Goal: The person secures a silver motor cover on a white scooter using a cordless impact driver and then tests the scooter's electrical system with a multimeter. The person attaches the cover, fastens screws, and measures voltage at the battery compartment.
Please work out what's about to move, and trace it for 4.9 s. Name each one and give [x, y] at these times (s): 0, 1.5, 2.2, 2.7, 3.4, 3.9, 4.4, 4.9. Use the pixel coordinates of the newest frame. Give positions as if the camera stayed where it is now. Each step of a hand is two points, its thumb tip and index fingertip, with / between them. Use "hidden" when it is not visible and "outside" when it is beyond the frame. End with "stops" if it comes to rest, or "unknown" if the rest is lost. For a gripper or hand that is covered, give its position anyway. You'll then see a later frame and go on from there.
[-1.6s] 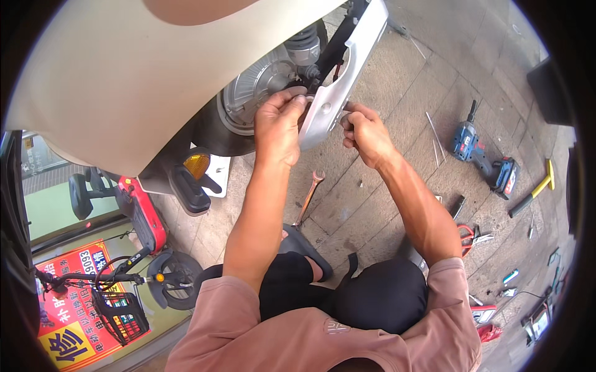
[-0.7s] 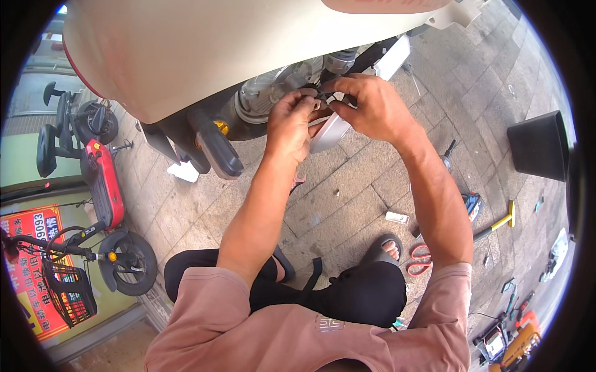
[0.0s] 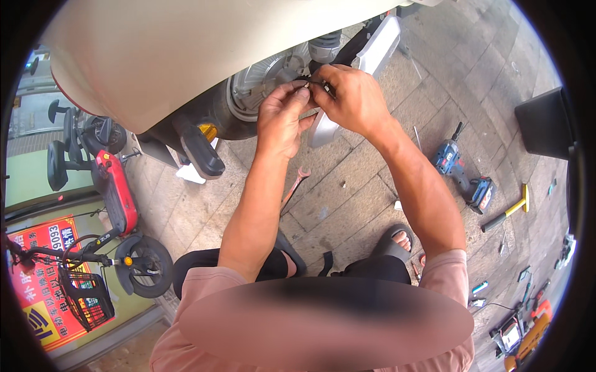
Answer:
silver motor cover: [369, 63] [320, 79] stops
left hand: [302, 89]/[305, 86] [282, 73]/[289, 69] [280, 74]/[285, 70] [283, 73]/[287, 69] [287, 74]/[295, 67] [283, 70]/[289, 66] [274, 66]/[286, 64] [283, 70]/[297, 60]
right hand: [315, 89]/[317, 78] [330, 97]/[312, 112] [327, 100]/[313, 112] [328, 100]/[315, 113] stops

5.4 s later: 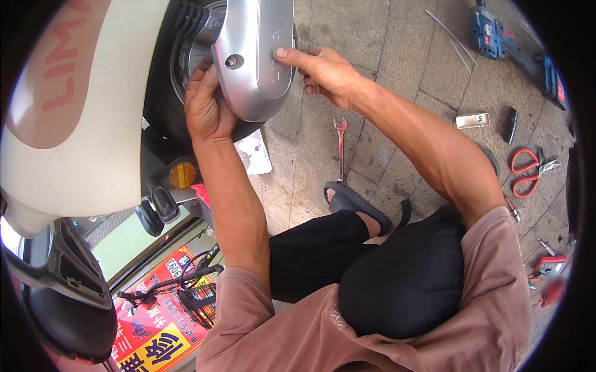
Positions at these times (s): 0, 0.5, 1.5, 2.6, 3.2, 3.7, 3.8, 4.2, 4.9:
silver motor cover: [257, 48] [259, 47] [260, 45] [265, 43] [265, 44] [265, 39] [268, 38] [268, 16] [267, 11]
left hand: [211, 69]/[216, 51] [218, 66]/[220, 49] [217, 71]/[223, 50] [230, 73]/[237, 66] [225, 74]/[232, 63] [231, 74]/[232, 69] [233, 74]/[234, 69] [238, 75]/[239, 68] [244, 75]/[241, 66]
right hand: [273, 56]/[290, 66] [276, 55]/[291, 68] [278, 55]/[292, 69] [278, 58]/[305, 62] [305, 53]/[313, 56] [301, 40]/[303, 39] [294, 44]/[296, 39] [267, 69]/[259, 54] [262, 71]/[254, 64]

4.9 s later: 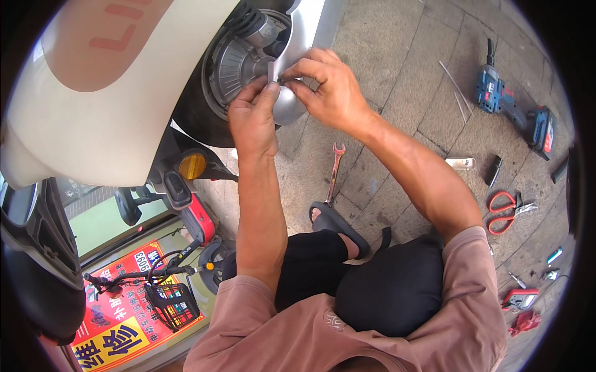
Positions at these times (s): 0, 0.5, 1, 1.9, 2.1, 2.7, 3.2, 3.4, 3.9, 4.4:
silver motor cover: [310, 33] [310, 23] [314, 18] [311, 18] [313, 18] [308, 29] [294, 46] [293, 46] [301, 51] [305, 38]
left hand: [273, 85]/[271, 76] [278, 86]/[272, 78] [297, 88]/[293, 83] [295, 88]/[280, 80] [289, 88]/[278, 80] [281, 86]/[274, 79] [276, 83]/[266, 78] [275, 83]/[266, 78] [272, 84]/[261, 78] [280, 84]/[269, 78]
right hand: [293, 86]/[288, 78] [292, 78]/[284, 57] [306, 82]/[297, 63] [298, 78]/[292, 55] [296, 80]/[297, 50] [290, 81]/[290, 71] [287, 84]/[290, 74] [287, 82]/[290, 73] [496, 165]/[499, 153] [303, 86]/[300, 74]

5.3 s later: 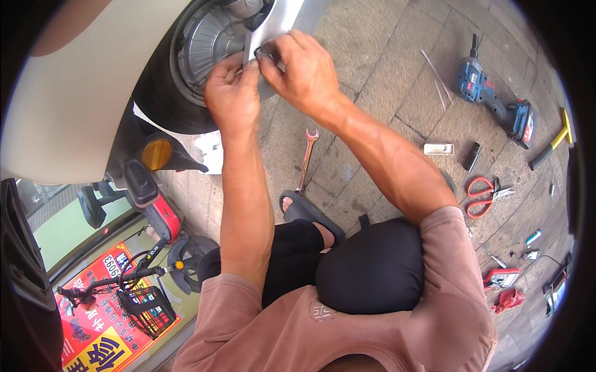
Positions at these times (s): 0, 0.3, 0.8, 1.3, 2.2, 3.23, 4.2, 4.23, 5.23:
silver motor cover: [284, 17] [283, 20] [280, 22] [273, 29] [269, 26] [275, 23] [282, 23] [281, 23] [293, 16]
blue cordless impact driver: [490, 95] [490, 95] [490, 95] [490, 95] [490, 95] [490, 95] [490, 95] [490, 95] [412, 106]
right hand: [265, 59]/[274, 50] [266, 62]/[273, 54] [264, 64]/[271, 55] [263, 60]/[272, 52] [264, 57]/[269, 48] [259, 63]/[265, 51] [277, 69]/[282, 49] [286, 71]/[290, 48] [391, 124]/[395, 109]

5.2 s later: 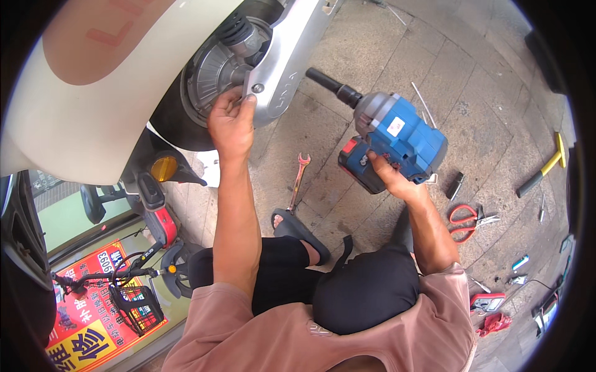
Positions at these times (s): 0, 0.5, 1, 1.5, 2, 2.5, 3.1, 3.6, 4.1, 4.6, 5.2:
silver motor cover: [291, 51] [288, 47] [289, 46] [286, 51] [285, 56] [284, 56] [288, 55] [282, 53] [277, 45] [269, 47] [265, 47]
blue cordless impact driver: [391, 139] [343, 131] [338, 130] [331, 135] [330, 132] [331, 125] [358, 139] [412, 86] [397, 45] [388, 35] [385, 31]
left hand: [251, 97]/[245, 89] [254, 97]/[248, 88] [254, 98]/[248, 88] [253, 97]/[248, 88] [253, 96]/[247, 87] [252, 96]/[246, 87] [252, 97]/[242, 87] [248, 97]/[234, 93] [257, 106]/[229, 96] [252, 109]/[226, 99] [250, 109]/[223, 100]
right hand: [370, 156]/[374, 142] [333, 151]/[334, 138] [329, 151]/[330, 133] [321, 160]/[321, 146] [320, 156]/[322, 136] [320, 152]/[323, 133] [343, 160]/[348, 130] [391, 96]/[394, 83] [380, 58]/[377, 41] [380, 54]/[378, 38] [382, 51]/[380, 38]

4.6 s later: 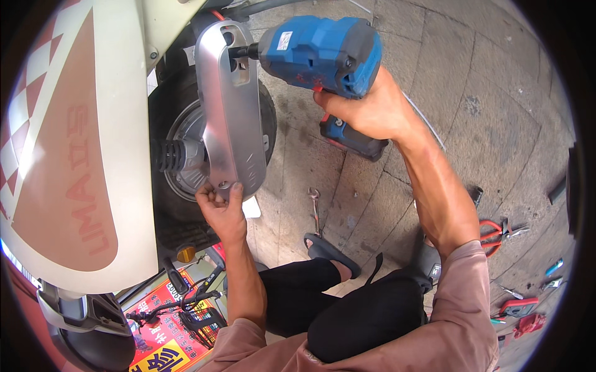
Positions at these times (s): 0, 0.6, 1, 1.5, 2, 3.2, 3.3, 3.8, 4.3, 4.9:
blue cordless impact driver: [326, 70] [322, 63] [319, 61] [363, 72] [437, 71] hidden hidden hidden [399, 104] [399, 104]
small metal bolt: hidden hidden hidden hidden [353, 200] [277, 144] [283, 141] [271, 146] stops
left hand: [237, 185]/[214, 181] [235, 186]/[212, 183] [235, 186]/[212, 183] [237, 183]/[213, 179] [236, 175]/[214, 172] [243, 192]/[236, 179] stops
right hand: [324, 102]/[319, 77] [327, 95]/[323, 72] [325, 95]/[320, 70] [391, 82]/[368, 41] [424, 71]/[409, 50] [270, 140]/[266, 124] [276, 139]/[274, 123] [272, 143]/[270, 133] [269, 144]/[268, 135] [271, 142]/[272, 134]

